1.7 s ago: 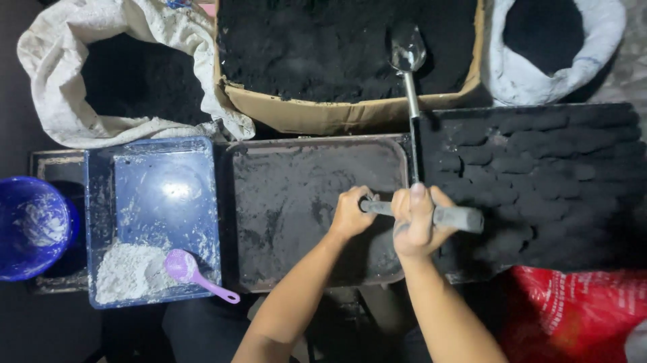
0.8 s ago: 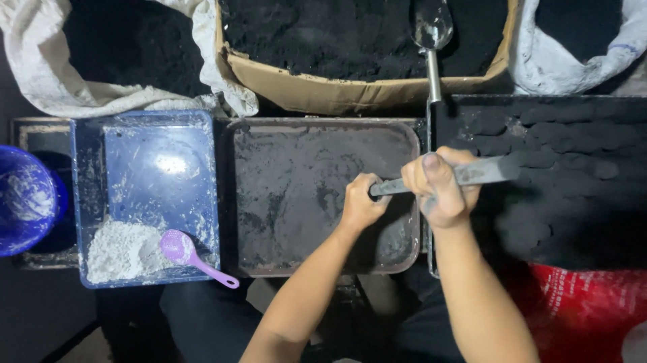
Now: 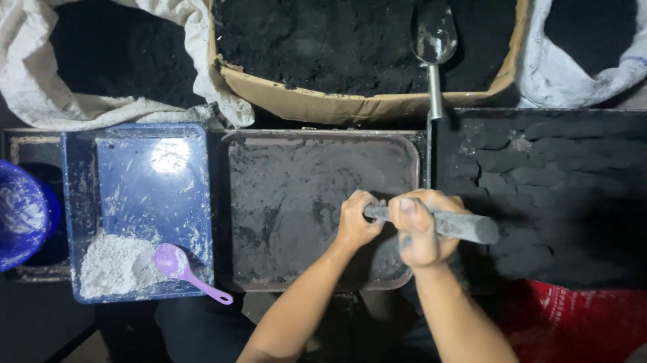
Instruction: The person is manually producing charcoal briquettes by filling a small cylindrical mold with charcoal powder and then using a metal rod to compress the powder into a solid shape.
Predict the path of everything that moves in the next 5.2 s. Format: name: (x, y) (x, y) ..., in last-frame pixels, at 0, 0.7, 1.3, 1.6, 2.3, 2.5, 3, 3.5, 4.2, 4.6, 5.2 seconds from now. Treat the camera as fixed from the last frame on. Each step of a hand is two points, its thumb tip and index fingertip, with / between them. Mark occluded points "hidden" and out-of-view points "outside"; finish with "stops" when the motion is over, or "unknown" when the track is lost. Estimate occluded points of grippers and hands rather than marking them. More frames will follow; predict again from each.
long gray metal rod: (427, 220) (430, 239) (426, 234) (434, 235) (399, 229) (412, 228) (430, 245) (435, 239) (444, 272) (418, 252) (426, 249)
left hand: (386, 204)/(377, 212) (383, 217)/(377, 210) stops
right hand: (401, 202)/(413, 233) (419, 200)/(412, 244) (424, 197)/(439, 245) (423, 213)/(431, 246) (381, 200)/(392, 214) (399, 187)/(396, 232) (419, 215)/(423, 258) (433, 220)/(441, 243) (432, 243)/(442, 287) (401, 221)/(410, 262) (413, 224)/(422, 254)

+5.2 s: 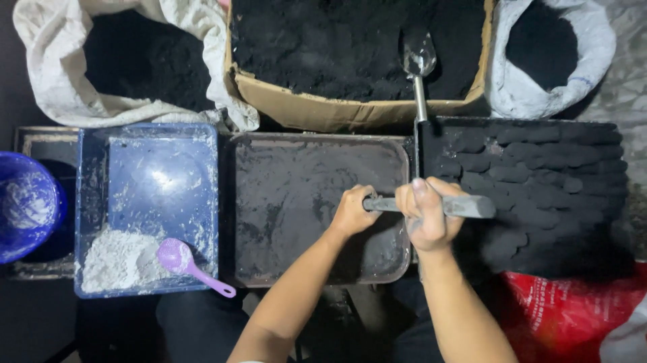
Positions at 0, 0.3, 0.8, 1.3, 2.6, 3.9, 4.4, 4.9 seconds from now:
long gray metal rod: (423, 206) (414, 216) (414, 212) (418, 196) (420, 200) (413, 187) (418, 196) (428, 209)
right hand: (411, 185)/(420, 210) (397, 199)/(407, 231) (393, 193)/(404, 226) (397, 174)/(411, 210) (404, 186)/(416, 217) (397, 165)/(415, 206) (426, 172)/(416, 205) (437, 181)/(429, 219)

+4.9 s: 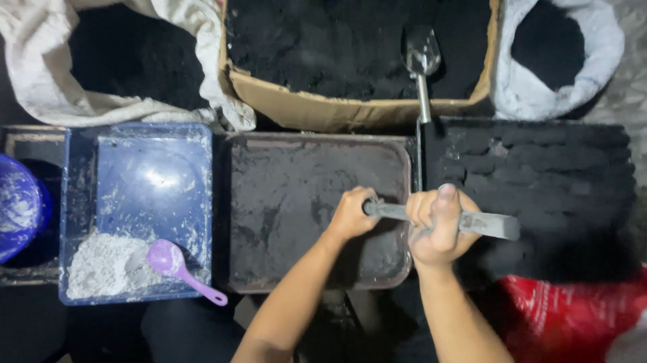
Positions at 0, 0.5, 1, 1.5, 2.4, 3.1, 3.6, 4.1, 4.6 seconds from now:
long gray metal rod: (435, 217) (437, 202) (434, 199) (440, 209) (441, 200) (436, 221) (426, 217) (439, 192) (440, 201)
right hand: (444, 186)/(435, 227) (443, 175)/(445, 215) (448, 165)/(432, 205) (458, 172)/(437, 212) (429, 178)/(438, 211) (441, 179)/(426, 223) (409, 189)/(406, 228) (415, 179)/(430, 207) (426, 178)/(432, 204)

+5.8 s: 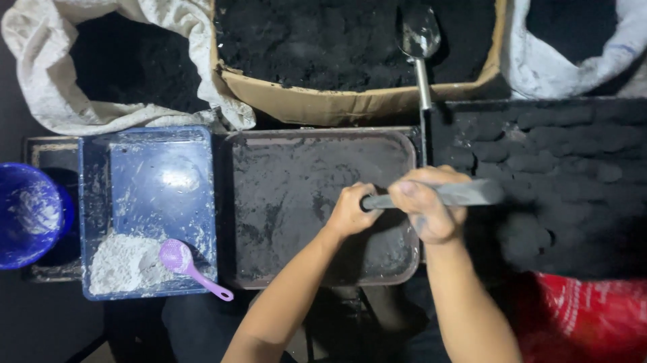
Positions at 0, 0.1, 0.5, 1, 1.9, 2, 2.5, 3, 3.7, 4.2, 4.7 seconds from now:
long gray metal rod: (427, 198) (432, 193) (417, 224) (425, 223) (412, 219) (411, 222) (426, 261) (415, 201) (420, 204) (430, 220) (421, 187)
right hand: (397, 186)/(406, 204) (411, 183)/(419, 206) (407, 192)/(416, 196) (408, 196)/(415, 223) (406, 198)/(413, 199) (400, 194)/(405, 203) (434, 238)/(431, 271) (407, 173)/(413, 188) (424, 170)/(418, 205) (416, 192)/(425, 238) (401, 166)/(417, 204)

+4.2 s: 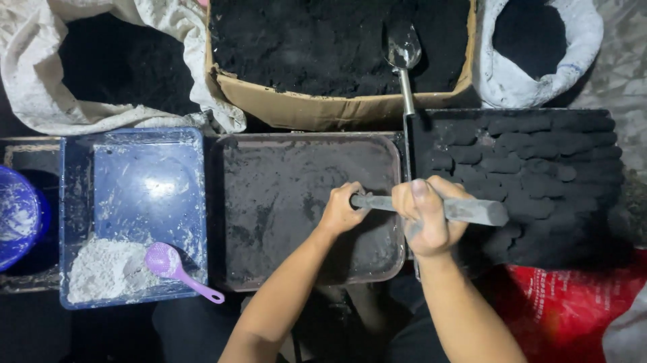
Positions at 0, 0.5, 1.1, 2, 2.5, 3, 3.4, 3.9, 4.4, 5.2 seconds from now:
long gray metal rod: (423, 207) (413, 179) (413, 199) (418, 183) (415, 186) (413, 194) (401, 192) (397, 208) (391, 193) (412, 204)
right hand: (410, 182)/(418, 224) (395, 161)/(410, 195) (421, 172)/(414, 202) (409, 157)/(414, 186) (422, 148)/(416, 179) (414, 167)/(414, 203) (395, 166)/(389, 197) (398, 181)/(381, 211) (372, 192)/(386, 207) (424, 172)/(409, 208)

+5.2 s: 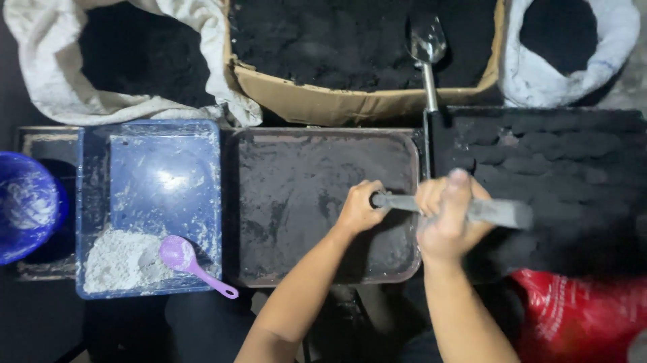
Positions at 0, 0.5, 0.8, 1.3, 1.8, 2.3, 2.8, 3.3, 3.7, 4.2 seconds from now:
long gray metal rod: (445, 207) (422, 201) (443, 182) (444, 184) (439, 223) (449, 214) (451, 190) (453, 199) (589, 308) (494, 302)
left hand: (386, 206)/(383, 198) (386, 207)/(382, 200) (388, 205)/(381, 201) (386, 206)/(381, 200) (389, 208)/(381, 203) (387, 203)/(380, 200) (386, 202)/(379, 198) (388, 203)/(382, 199) (388, 200)/(382, 197) (378, 210)/(370, 196)
right hand: (459, 173)/(441, 210) (415, 158)/(409, 209) (434, 156)/(446, 198) (436, 163)/(442, 195) (430, 197)/(428, 229) (423, 192)/(439, 234) (436, 170)/(444, 198) (466, 164)/(446, 200) outside/(622, 347) (508, 302)/(474, 312)

